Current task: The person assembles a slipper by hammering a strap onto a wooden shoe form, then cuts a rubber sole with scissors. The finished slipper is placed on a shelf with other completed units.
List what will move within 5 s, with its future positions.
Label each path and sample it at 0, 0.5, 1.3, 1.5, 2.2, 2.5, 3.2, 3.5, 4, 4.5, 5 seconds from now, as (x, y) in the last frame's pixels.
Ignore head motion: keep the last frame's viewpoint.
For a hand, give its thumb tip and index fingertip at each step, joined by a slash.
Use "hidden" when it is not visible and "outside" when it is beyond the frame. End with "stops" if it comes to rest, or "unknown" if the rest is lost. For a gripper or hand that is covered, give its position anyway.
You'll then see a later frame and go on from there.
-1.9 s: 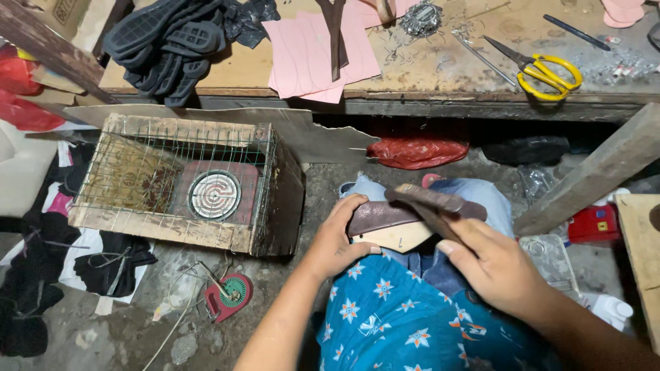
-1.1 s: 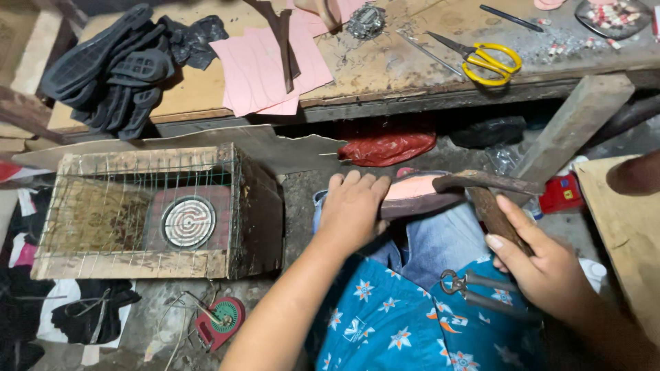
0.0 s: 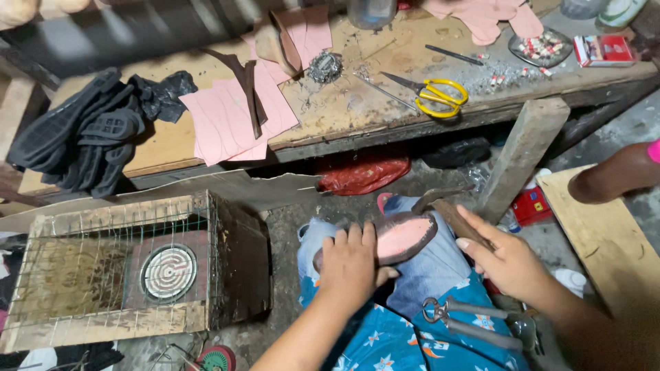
brown slipper on wooden shoe last: (382, 243) (319, 217) (260, 238) (261, 230) (258, 220) (262, 224) (256, 210) (242, 211) (234, 208) (272, 227) (267, 240)
wooden-handled hammer: (456, 222) (432, 94) (426, 100) stops
grey-handled pincers: (463, 319) (463, 319) (435, 291) (397, 236) (296, 258) (301, 264) (299, 247) (326, 177) (340, 105) (349, 110) (349, 110)
left hand: (391, 275)/(368, 221) (331, 239)/(319, 200) (238, 217)/(239, 194) (233, 193)/(247, 182) (224, 203)/(263, 198) (230, 210)/(264, 205) (237, 190)/(254, 189) (190, 186)/(218, 183) (213, 197)/(213, 184) (213, 205)/(238, 188) (212, 211)/(252, 192)
right hand: (460, 247)/(460, 212) (438, 115)/(437, 91) (434, 303)/(437, 291) (394, 268)/(385, 229) (281, 260)/(268, 268) (283, 266)/(270, 274) (279, 241)/(276, 257) (306, 169)/(305, 185) (325, 117)/(339, 89) (298, 233)/(284, 230) (313, 243)/(298, 236)

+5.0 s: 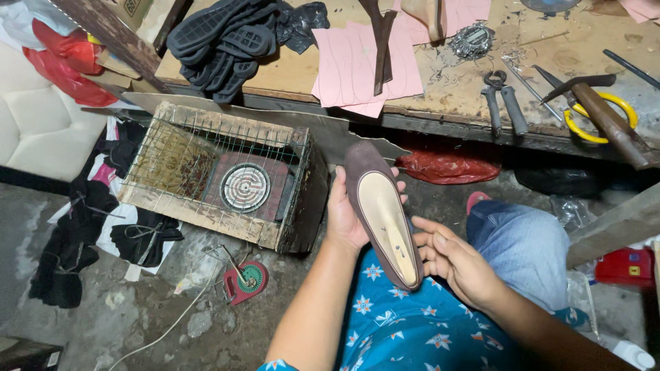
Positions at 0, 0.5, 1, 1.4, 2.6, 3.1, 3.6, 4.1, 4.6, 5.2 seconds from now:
brown slipper on wooden shoe last: (384, 216) (391, 252) (365, 225) (377, 215) (457, 212) (450, 216) (421, 223) (437, 237) (414, 227) (382, 235)
left hand: (337, 166)/(385, 161) (392, 216)/(413, 222) (358, 210)/(365, 190) (396, 241)/(362, 188) (495, 287)/(425, 198) (485, 281)/(445, 211) (455, 267)/(413, 195) (470, 263)/(433, 205) (431, 253)/(408, 202) (403, 238)/(373, 212)
right hand: (434, 239)/(411, 222) (418, 226)/(408, 207) (365, 186)/(365, 196) (377, 174)/(368, 190) (468, 130)/(457, 157) (461, 137)/(449, 161) (444, 195)/(402, 190) (444, 199)/(421, 216) (440, 226)/(409, 191) (395, 231)/(386, 205)

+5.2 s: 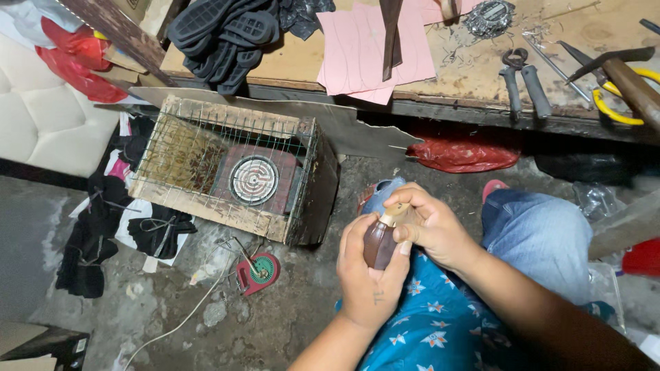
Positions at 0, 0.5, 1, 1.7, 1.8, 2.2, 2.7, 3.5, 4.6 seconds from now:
brown slipper on wooden shoe last: (383, 237) (424, 253) (425, 263) (422, 252) (412, 258) (406, 255) (427, 272) (406, 252) (402, 253)
left hand: (405, 241)/(372, 213) (440, 293)/(398, 234) (441, 303)/(413, 260) (374, 227)/(407, 217) (374, 206)/(412, 206) (374, 211)/(395, 200) (399, 223)/(417, 205) (381, 202)/(404, 191) (397, 214)/(378, 196)
right hand: (397, 233)/(388, 204) (456, 285)/(451, 227) (459, 285)/(450, 241) (462, 249)/(415, 232) (453, 247)/(409, 241) (485, 228)/(451, 234) (471, 240)/(450, 216) (454, 219)/(435, 193) (407, 266)/(409, 258)

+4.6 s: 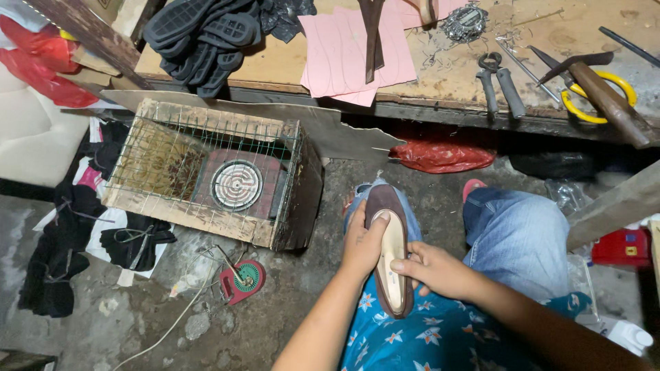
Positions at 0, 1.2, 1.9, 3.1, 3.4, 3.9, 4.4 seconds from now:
brown slipper on wooden shoe last: (391, 250) (386, 237) (406, 250) stops
wooden-handled hammer: (601, 97) (601, 97) (601, 97) (590, 82) (522, 81) stops
yellow-handled scissors: (583, 89) (583, 89) (583, 89) (583, 89) (583, 89) (577, 85) (553, 110)
brown leather strap: (371, 39) (373, 15) (419, 200) (409, 190) (426, 179) (402, 160) (417, 175)
left hand: (384, 212)/(365, 195) (384, 203)/(363, 182) (406, 172)/(420, 168) (383, 178)/(380, 160) (391, 165)/(406, 164) (369, 150)/(375, 148) (398, 153)/(407, 154)
right hand: (396, 263)/(397, 256) (384, 78)/(386, 51) (472, 220)/(463, 209) (587, 111)/(612, 103) (518, 111)/(540, 93) (575, 97)/(604, 86) (543, 144)/(539, 130)

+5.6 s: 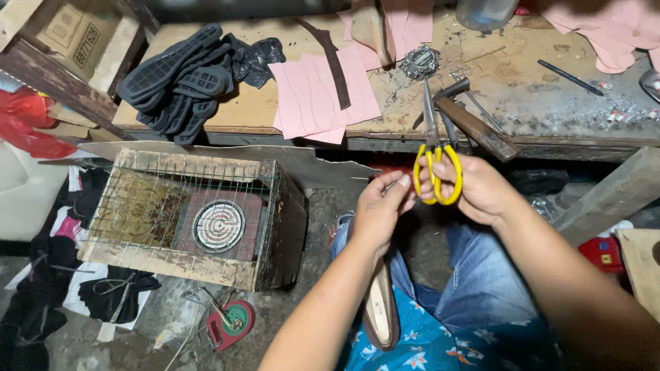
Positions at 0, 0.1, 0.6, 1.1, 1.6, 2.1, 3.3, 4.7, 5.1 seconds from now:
yellow-handled scissors: (434, 153) (429, 167) (431, 172) (433, 199) (423, 211) (450, 238) (446, 250) (428, 250) (427, 248)
brown leather strap: (393, 187) (398, 182) hidden hidden hidden (415, 223) (412, 225) (328, 216) (332, 220)
left hand: (405, 179)/(405, 175) (410, 162)/(416, 157) (429, 156)/(430, 161) (434, 188)/(433, 195) (421, 204)/(420, 209) (430, 243)/(413, 202) (411, 223)/(417, 222) (364, 205)/(367, 208) (365, 210)/(379, 213)
right hand: (440, 166)/(426, 166) (439, 173)/(420, 178) (457, 129)/(445, 103) (437, 77)/(434, 73) (446, 126)/(437, 145) (463, 265)/(433, 256) (446, 270)/(434, 253) (426, 263)/(412, 247) (423, 260)/(411, 247)

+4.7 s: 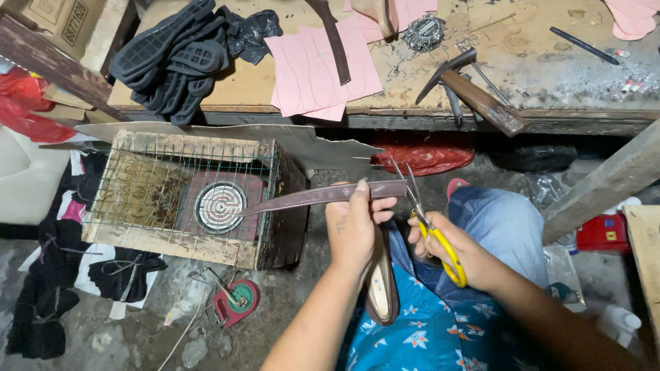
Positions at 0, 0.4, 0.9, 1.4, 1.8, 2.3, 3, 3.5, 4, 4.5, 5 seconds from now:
brown slipper on wooden shoe last: (382, 278) (382, 278) (382, 278) (382, 278) (382, 278) (382, 278) (382, 278) (376, 252) (395, 258) (401, 263) (436, 266)
yellow-handled scissors: (429, 229) (427, 227) (424, 232) (437, 202) (503, 77) (487, 70) (494, 81) stops
brown leather strap: (326, 195) (329, 198) (332, 207) (320, 210) (326, 213) (323, 212) (372, 238) (376, 249) (395, 257) (399, 264) (422, 271)
left hand: (362, 183)/(366, 186) (364, 188)/(378, 192) (380, 198)/(368, 188) (384, 199)/(377, 194) (379, 203)/(383, 196) (359, 197)/(364, 191) (331, 242)/(339, 251) (347, 249)/(361, 240) (361, 251)/(377, 252) (361, 254)/(409, 258) (395, 261)/(413, 225)
right hand: (426, 242)/(413, 227) (424, 239)/(412, 226) (415, 242)/(413, 237) (432, 220)/(442, 205) (502, 88)/(519, 83) (470, 70)/(490, 66) (413, 242)/(407, 245) (411, 245)/(400, 252) (427, 258)/(416, 262) (431, 261)/(418, 257) (444, 237)/(427, 219)

